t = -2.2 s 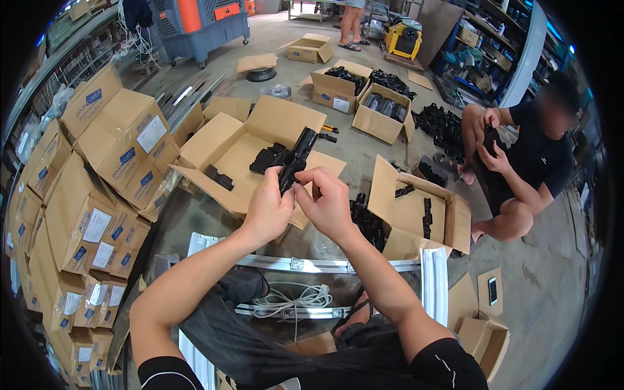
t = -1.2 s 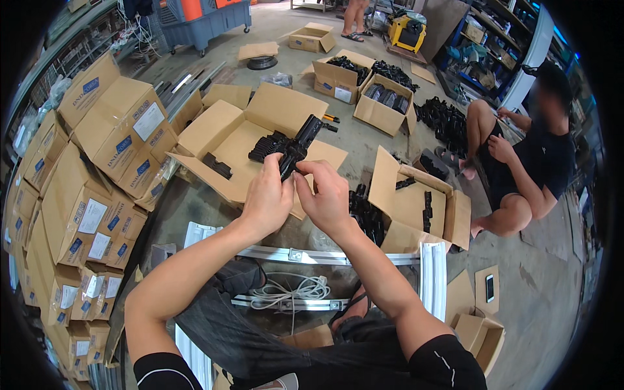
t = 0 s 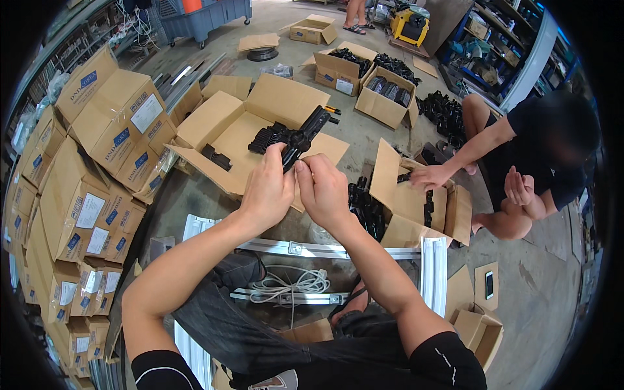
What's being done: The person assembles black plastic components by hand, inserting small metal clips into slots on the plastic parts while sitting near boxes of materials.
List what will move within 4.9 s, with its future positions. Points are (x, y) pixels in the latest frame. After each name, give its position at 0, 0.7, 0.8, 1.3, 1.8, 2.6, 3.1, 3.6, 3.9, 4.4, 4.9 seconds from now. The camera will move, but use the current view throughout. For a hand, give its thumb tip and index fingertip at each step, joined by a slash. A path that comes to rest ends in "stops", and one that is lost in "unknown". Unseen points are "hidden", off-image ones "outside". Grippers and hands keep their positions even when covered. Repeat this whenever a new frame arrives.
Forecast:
black tubular clamp component: (303, 139) (305, 143) (305, 143) (305, 141) (308, 143) (310, 157) (307, 175) (306, 178) (307, 178) (301, 185) (288, 171)
left hand: (291, 168)/(282, 148) (291, 172)/(285, 150) (291, 172)/(285, 150) (292, 171)/(284, 150) (291, 172)/(286, 151) (303, 182)/(306, 171) (309, 185)/(312, 182) (308, 177)/(310, 175) (307, 175)/(310, 169) (309, 184)/(310, 178) (296, 167)/(295, 163)
right hand: (298, 167)/(305, 164) (299, 168)/(309, 165) (299, 167)/(309, 165) (297, 169)/(308, 165) (303, 162)/(308, 169) (342, 137)/(330, 139) (315, 154)/(314, 156) (316, 157)/(319, 159) (316, 157)/(317, 159) (306, 167)/(308, 166) (327, 178)/(326, 167)

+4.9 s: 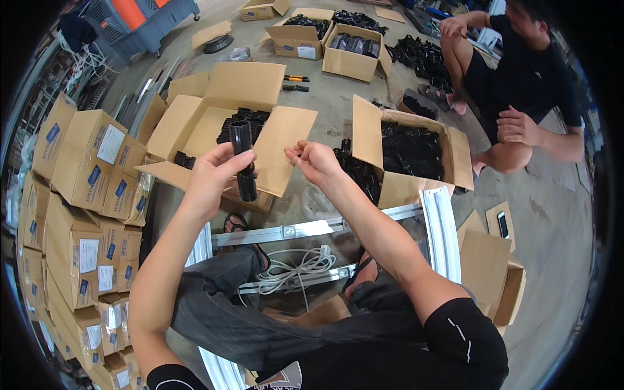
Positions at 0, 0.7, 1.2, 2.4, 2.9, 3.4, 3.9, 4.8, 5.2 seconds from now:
left hand: (249, 155)/(251, 150) (242, 154)/(249, 147) (236, 153)/(248, 145) (231, 159)/(236, 144) (232, 162)/(237, 145) (236, 165)/(241, 145) (246, 166)/(250, 146) (240, 167)/(243, 144) (236, 167)/(239, 142)
right hand: (299, 153)/(296, 141) (264, 140)/(257, 137) (263, 145)/(257, 142) (250, 156)/(254, 149) (250, 157)/(252, 149) (254, 159)/(255, 150) (258, 154)/(258, 147) (252, 159)/(256, 152) (254, 155)/(257, 146)

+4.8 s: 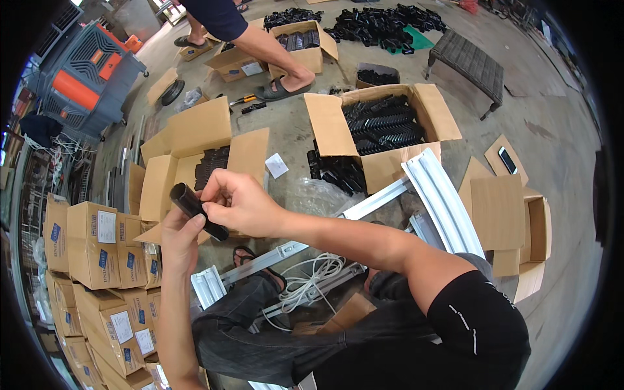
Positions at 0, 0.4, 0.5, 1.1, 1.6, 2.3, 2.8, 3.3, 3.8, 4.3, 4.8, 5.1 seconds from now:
black tubular clamp component: (199, 212) (197, 213) (197, 211) (199, 212) (200, 213) (202, 211) (204, 211) (199, 226) (197, 231) (196, 213) (211, 205) (216, 203)
left hand: (201, 219)/(199, 196) (199, 220)/(196, 196) (199, 218)/(195, 194) (205, 218)/(202, 199) (206, 217)/(205, 202) (208, 216)/(204, 198) (211, 220)/(207, 200) (217, 236)/(200, 202) (221, 239)/(201, 204) (214, 227)/(201, 202) (222, 219)/(208, 201) (227, 208)/(216, 198)
right hand: (206, 209)/(208, 202) (205, 206)/(205, 197) (205, 206)/(206, 198) (208, 206)/(211, 200) (210, 208)/(210, 201) (210, 207)/(212, 202) (217, 207)/(214, 201) (217, 217)/(213, 209) (219, 220)/(213, 213) (212, 210)/(211, 207) (210, 210)/(219, 205) (217, 203)/(218, 205)

